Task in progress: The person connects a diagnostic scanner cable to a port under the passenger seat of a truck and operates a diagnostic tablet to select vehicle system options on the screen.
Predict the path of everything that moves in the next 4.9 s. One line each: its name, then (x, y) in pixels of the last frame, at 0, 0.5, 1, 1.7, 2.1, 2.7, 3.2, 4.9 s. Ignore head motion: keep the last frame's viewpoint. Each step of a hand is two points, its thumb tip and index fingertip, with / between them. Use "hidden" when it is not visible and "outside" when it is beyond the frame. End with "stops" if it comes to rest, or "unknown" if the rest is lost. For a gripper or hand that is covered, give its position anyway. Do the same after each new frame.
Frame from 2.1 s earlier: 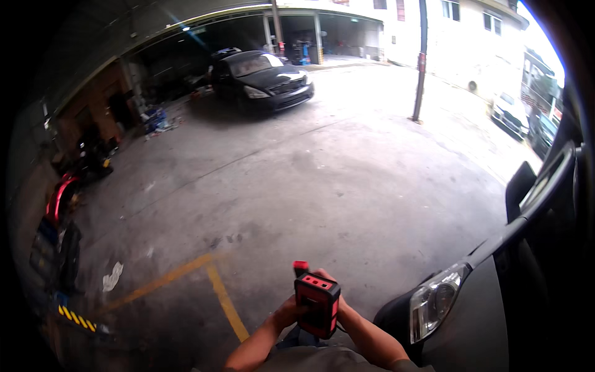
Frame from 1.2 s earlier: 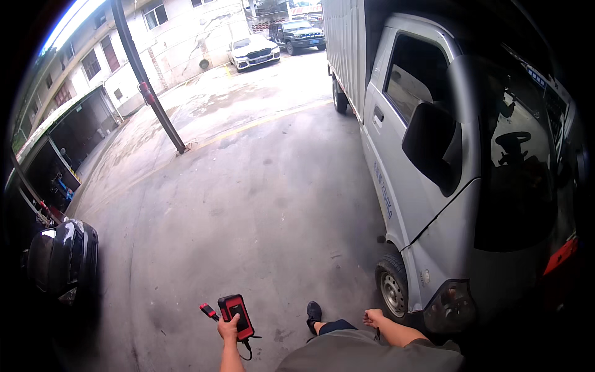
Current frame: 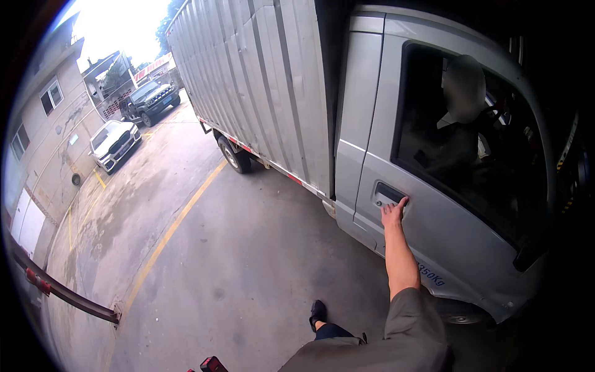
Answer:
red and black diagnostic scanner: (213, 366) (219, 297) (229, 236) (274, 267) (260, 253) (348, 265) (402, 260) (455, 244)
red and black scanner cable plug: hidden hidden (232, 219) (283, 251) (269, 235) (361, 244) (434, 257) (462, 269)
silver truck door: (442, 195) (442, 195) (405, 219) (442, 326) outside outside (468, 360) (468, 360)
left hand: outside (234, 300)/(225, 293) (229, 240)/(226, 232) (267, 269)/(268, 260) (260, 256)/(259, 246) (341, 264)/(342, 253) (405, 249)/(413, 259) (458, 239)/(453, 240)
right hand: (408, 194)/(394, 199) (407, 216)/(400, 222) (341, 236)/(361, 234) (333, 353)/(353, 363) unknown

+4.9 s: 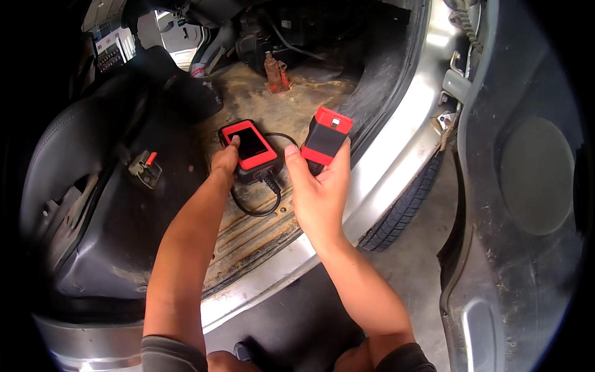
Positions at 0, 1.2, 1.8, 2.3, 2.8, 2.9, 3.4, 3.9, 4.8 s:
red and black scanner cable plug: (326, 138) (232, 147) (221, 181) (214, 209) stops
dark gray passenger seat: (79, 153) (79, 153) (79, 153) (45, 105) (36, 167) (26, 175) (34, 160) (26, 160) (29, 170)
metal seat latch with red tip: (145, 168) (145, 168) (155, 185) (146, 165) (138, 142) stops
left hand: (240, 133)/(238, 149) (124, 145)/(121, 136) unknown
right hand: (295, 147)/(312, 137) (232, 176)/(243, 164) (174, 174)/(172, 197) (101, 117)/(104, 141) unknown

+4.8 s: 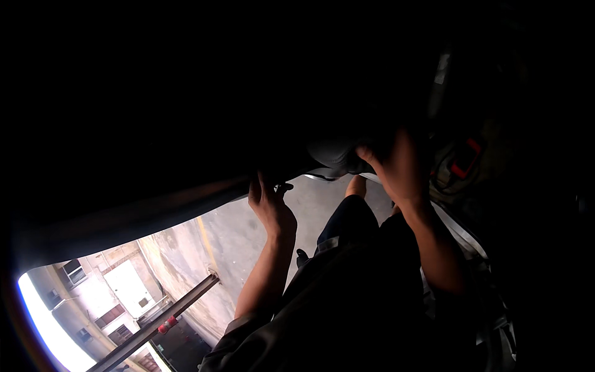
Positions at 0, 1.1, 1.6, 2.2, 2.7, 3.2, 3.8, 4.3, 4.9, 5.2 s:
red and black scanner cable plug: (428, 167) (428, 167) (428, 167) (428, 167) (428, 167) (428, 167) (428, 167) (426, 167) (435, 131) (435, 133)
dark gray passenger seat: (358, 112) (359, 101) (330, 66) (354, 51) (367, 33) stops
left hand: (265, 170)/(270, 165) (374, 186)/(380, 191) (439, 148)/(439, 152) (423, 82)/(423, 86) (411, 87)/(411, 88) (405, 115)/(402, 111) (395, 122)/(395, 118) (400, 124)/(400, 117) (407, 123)/(406, 124) (404, 121)/(404, 119)
right hand: (357, 150)/(387, 135) (336, 161)/(371, 151) (340, 174)/(345, 168) (403, 165)/(402, 157) (390, 111)/(394, 116) (392, 121)/(399, 116) (444, 168)/(441, 163) (424, 172)/(429, 171) (433, 148)/(442, 137) (430, 149)/(442, 135)

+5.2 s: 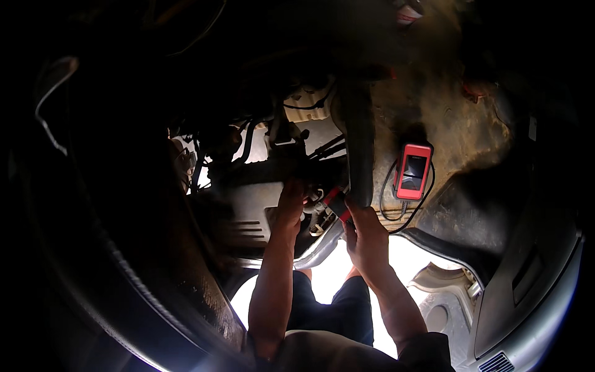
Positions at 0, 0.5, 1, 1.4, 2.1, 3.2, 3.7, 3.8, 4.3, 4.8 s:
red and black scanner cable plug: (337, 205) (330, 196) (328, 199) (319, 200) (315, 197) hidden hidden hidden (302, 187) hidden
dark gray passenger seat: (112, 242) (112, 242) (112, 242) (112, 242) (112, 242) (112, 242) (112, 242) (112, 242) (190, 206) (248, 185)
left hand: (304, 182)/(304, 176) (315, 188)/(314, 172) (307, 183)/(314, 173) (312, 185)/(316, 175) (314, 184)/(316, 175) (310, 182)/(311, 175) (293, 192)/(299, 190) (298, 194)/(304, 192) (419, 275)/(422, 271) (312, 355)/(317, 351)
right hand: (342, 225)/(350, 199) (340, 214)/(345, 196) (336, 216)/(341, 197) (327, 213)/(330, 200) (321, 210)/(323, 199) (311, 201)/(311, 191) (287, 167)/(282, 160) (282, 175)/(275, 161) (249, 338)/(302, 260) (335, 224)/(361, 199)

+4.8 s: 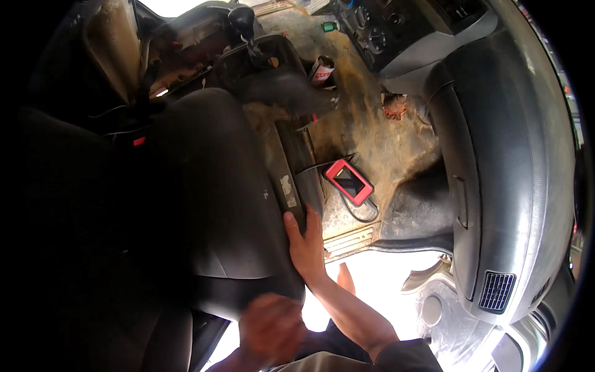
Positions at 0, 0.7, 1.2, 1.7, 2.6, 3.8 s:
left hand: (295, 327)/(295, 314) (252, 295)/(247, 281) (244, 190)/(219, 197) (263, 188)/(233, 190) (258, 188)/(228, 187) (261, 188)/(231, 183)
right hand: (288, 217)/(307, 205) (305, 237)/(313, 222) (292, 67)/(287, 75) outside (289, 31)/(293, 32) unknown

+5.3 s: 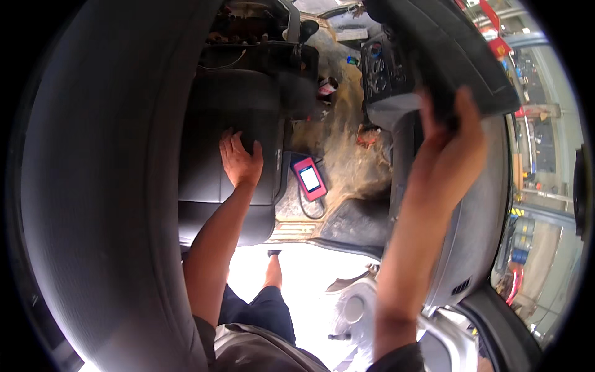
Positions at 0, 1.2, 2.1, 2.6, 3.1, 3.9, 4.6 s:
black rugged diagnostic tablet: (451, 56) (231, 338) outside outside outside (235, 352) (269, 346)
left hand: (253, 144)/(237, 133) (183, 301)/(196, 293) outside outside outside (200, 322)/(217, 320) (223, 338)/(231, 313)
right hand: (464, 99)/(458, 90) (278, 359)/(287, 349) outside outside outside (286, 371)/(285, 360) (329, 347)/(324, 335)

